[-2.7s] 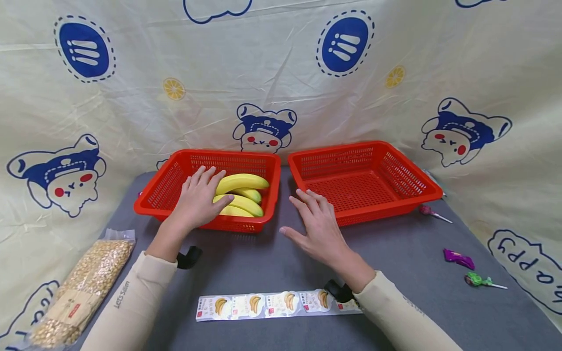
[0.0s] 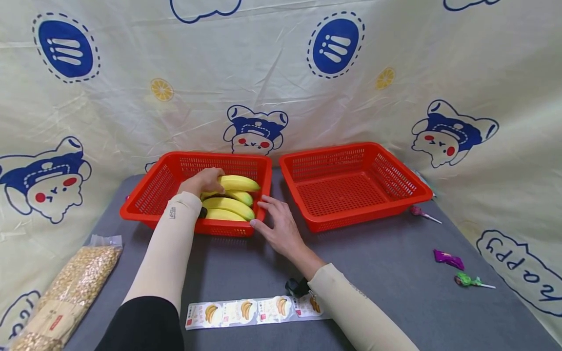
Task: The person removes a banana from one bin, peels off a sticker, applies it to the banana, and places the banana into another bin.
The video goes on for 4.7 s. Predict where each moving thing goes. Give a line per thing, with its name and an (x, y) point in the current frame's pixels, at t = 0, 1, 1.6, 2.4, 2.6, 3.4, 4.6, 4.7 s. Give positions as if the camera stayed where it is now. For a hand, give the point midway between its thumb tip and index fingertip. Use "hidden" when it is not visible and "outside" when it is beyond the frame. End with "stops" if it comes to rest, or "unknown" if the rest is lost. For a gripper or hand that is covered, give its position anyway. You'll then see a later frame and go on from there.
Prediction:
yellow banana: (231, 182) (234, 139) (212, 217) (255, 262) (267, 259) stops
left hand: (237, 184) (233, 149) (211, 220) (257, 259) (268, 257) (273, 254) (323, 301) (323, 302)
right hand: (265, 212) (266, 212) (266, 213) (265, 212) (265, 212) (265, 211) (341, 282) (345, 287)

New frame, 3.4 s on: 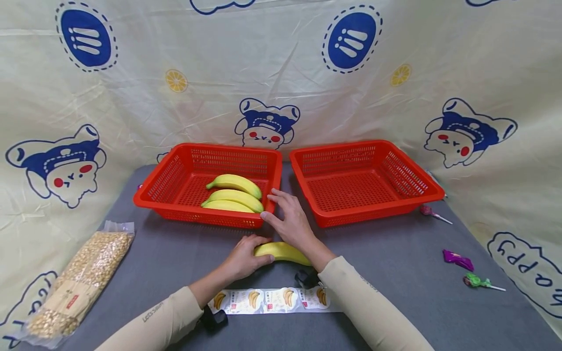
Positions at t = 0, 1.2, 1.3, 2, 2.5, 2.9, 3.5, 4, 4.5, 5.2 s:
white sticker with banana picture: hidden (352, 299) (352, 299) (352, 299) (351, 300) (351, 301) (351, 301) (356, 280) (323, 272) (297, 269)
left hand: (282, 247) (331, 295) (331, 297) (331, 299) (331, 299) (331, 299) (331, 299) (335, 287) (323, 275) (295, 267)
right hand: (275, 205) (350, 278) (353, 283) (360, 294) (360, 293) (364, 296) (367, 294) (363, 279) (333, 274) (313, 265)

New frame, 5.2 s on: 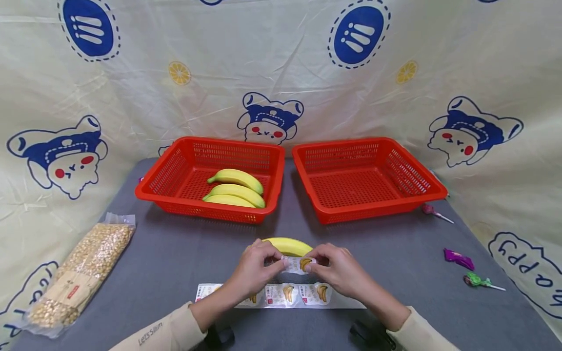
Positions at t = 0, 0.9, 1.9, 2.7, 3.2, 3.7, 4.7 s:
white sticker with banana picture: (299, 265) (285, 244) stops
left hand: (297, 263) (284, 244) stops
right hand: (314, 261) (304, 245) (302, 245) (299, 244) (295, 241) (294, 243) (302, 246)

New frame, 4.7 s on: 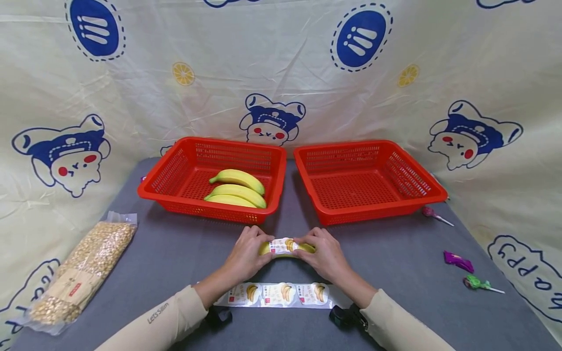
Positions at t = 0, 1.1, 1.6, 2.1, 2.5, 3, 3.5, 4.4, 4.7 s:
left hand: (285, 246) (288, 246) (283, 247) (285, 248) (286, 248) (286, 248) (285, 249) (274, 252) (274, 253)
right hand: (303, 247) (300, 246) (289, 246) (303, 249) (296, 247) (293, 249) (302, 249) (302, 250) (323, 238)

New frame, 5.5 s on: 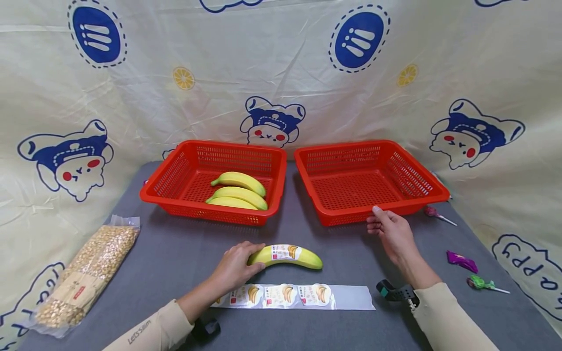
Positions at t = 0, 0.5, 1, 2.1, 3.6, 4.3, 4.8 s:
yellow banana: (283, 253) (284, 254) (324, 199) (354, 189) (351, 204) stops
white sticker with banana picture: (286, 253) (287, 252) (325, 198) (358, 188) (354, 203) stops
left hand: (275, 254) (276, 253) (309, 206) (348, 194) (346, 202) (330, 174) (282, 153)
right hand: (379, 210) (379, 211) (378, 211) (378, 211) (378, 210) (363, 221) (316, 222)

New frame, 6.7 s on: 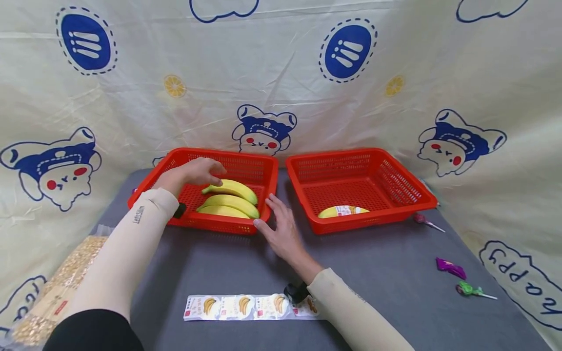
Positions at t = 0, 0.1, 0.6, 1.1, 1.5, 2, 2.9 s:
yellow banana: (222, 212) (222, 212) (222, 212) (223, 210) (224, 200) (220, 178) (221, 254)
left hand: (235, 181) (234, 187) (230, 206) (228, 209) (230, 198) (216, 182) (218, 259)

